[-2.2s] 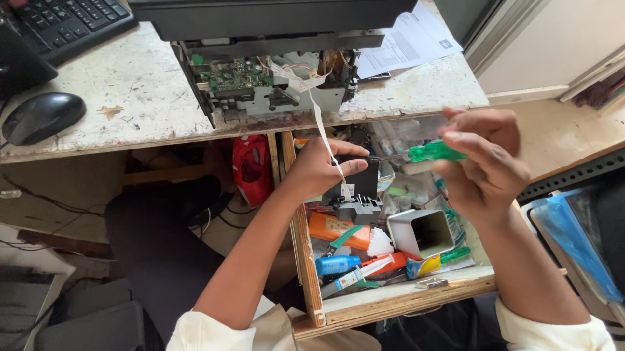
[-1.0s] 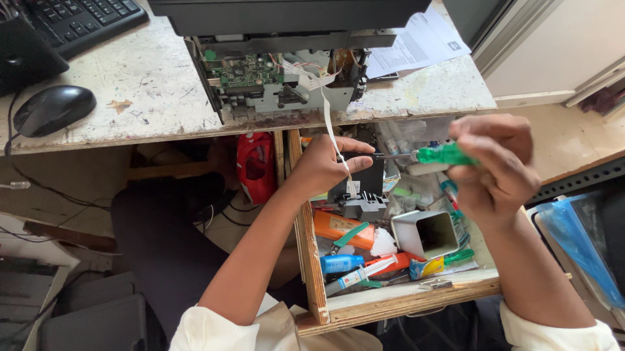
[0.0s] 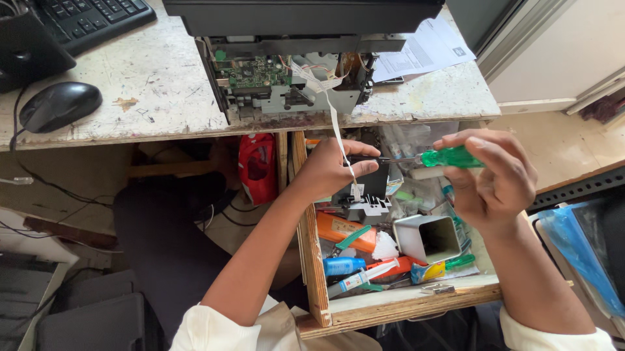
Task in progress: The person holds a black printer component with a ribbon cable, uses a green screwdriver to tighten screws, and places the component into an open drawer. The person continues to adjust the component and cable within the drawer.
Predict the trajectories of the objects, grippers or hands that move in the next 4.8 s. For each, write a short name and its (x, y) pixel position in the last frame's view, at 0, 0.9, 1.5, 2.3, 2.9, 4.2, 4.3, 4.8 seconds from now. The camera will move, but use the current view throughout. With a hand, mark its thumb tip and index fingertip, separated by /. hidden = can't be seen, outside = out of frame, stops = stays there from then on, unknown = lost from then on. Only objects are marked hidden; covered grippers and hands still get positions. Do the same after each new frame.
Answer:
green-handled screwdriver: (436, 158) (423, 176) (427, 160) (436, 144) (437, 144) (408, 168) (409, 166) (394, 170)
left hand: (377, 170)/(376, 155) (375, 163)/(373, 148) (374, 162)/(372, 153) (373, 169)/(372, 162) (371, 169)/(370, 164) (370, 157)/(371, 154) stops
right hand: (447, 162)/(470, 137) (425, 199)/(451, 176) (446, 172)/(461, 148) (452, 139)/(469, 105) (459, 152)/(467, 120) (383, 165)/(390, 158) (383, 162)/(391, 156) (380, 166)/(381, 158)

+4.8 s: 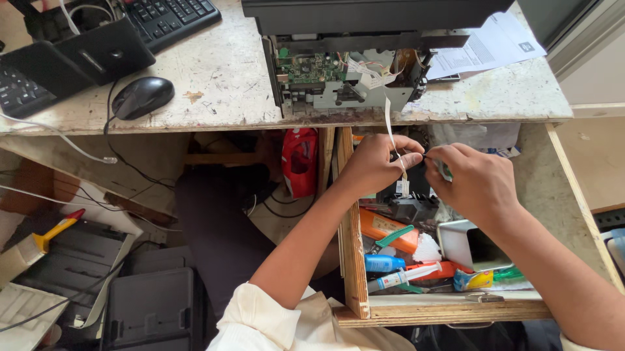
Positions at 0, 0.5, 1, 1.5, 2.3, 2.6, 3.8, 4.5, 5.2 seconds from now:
green-handled screwdriver: (444, 171) (459, 169) (454, 177) (463, 177) (469, 164) (477, 159) (451, 195) (494, 185) (507, 182)
black printer component with ribbon cable: (411, 189) (412, 188) (411, 191) (411, 190) (414, 190) (414, 189) (396, 170) (449, 123) (433, 130)
left hand: (420, 159)/(421, 153) (420, 157)/(420, 152) (419, 157)/(419, 154) (419, 158)/(420, 155) (422, 163)/(423, 155) (421, 164)/(423, 155) (388, 138)/(384, 127) (418, 165)/(406, 117) (424, 196)/(432, 189)
right hand: (429, 166)/(431, 158) (444, 162)/(440, 153) (432, 165)/(435, 157) (433, 168)/(430, 159) (445, 166)/(448, 153) (448, 156)/(453, 146) (423, 217)/(436, 191) (484, 119)/(483, 129) (487, 122)/(490, 137)

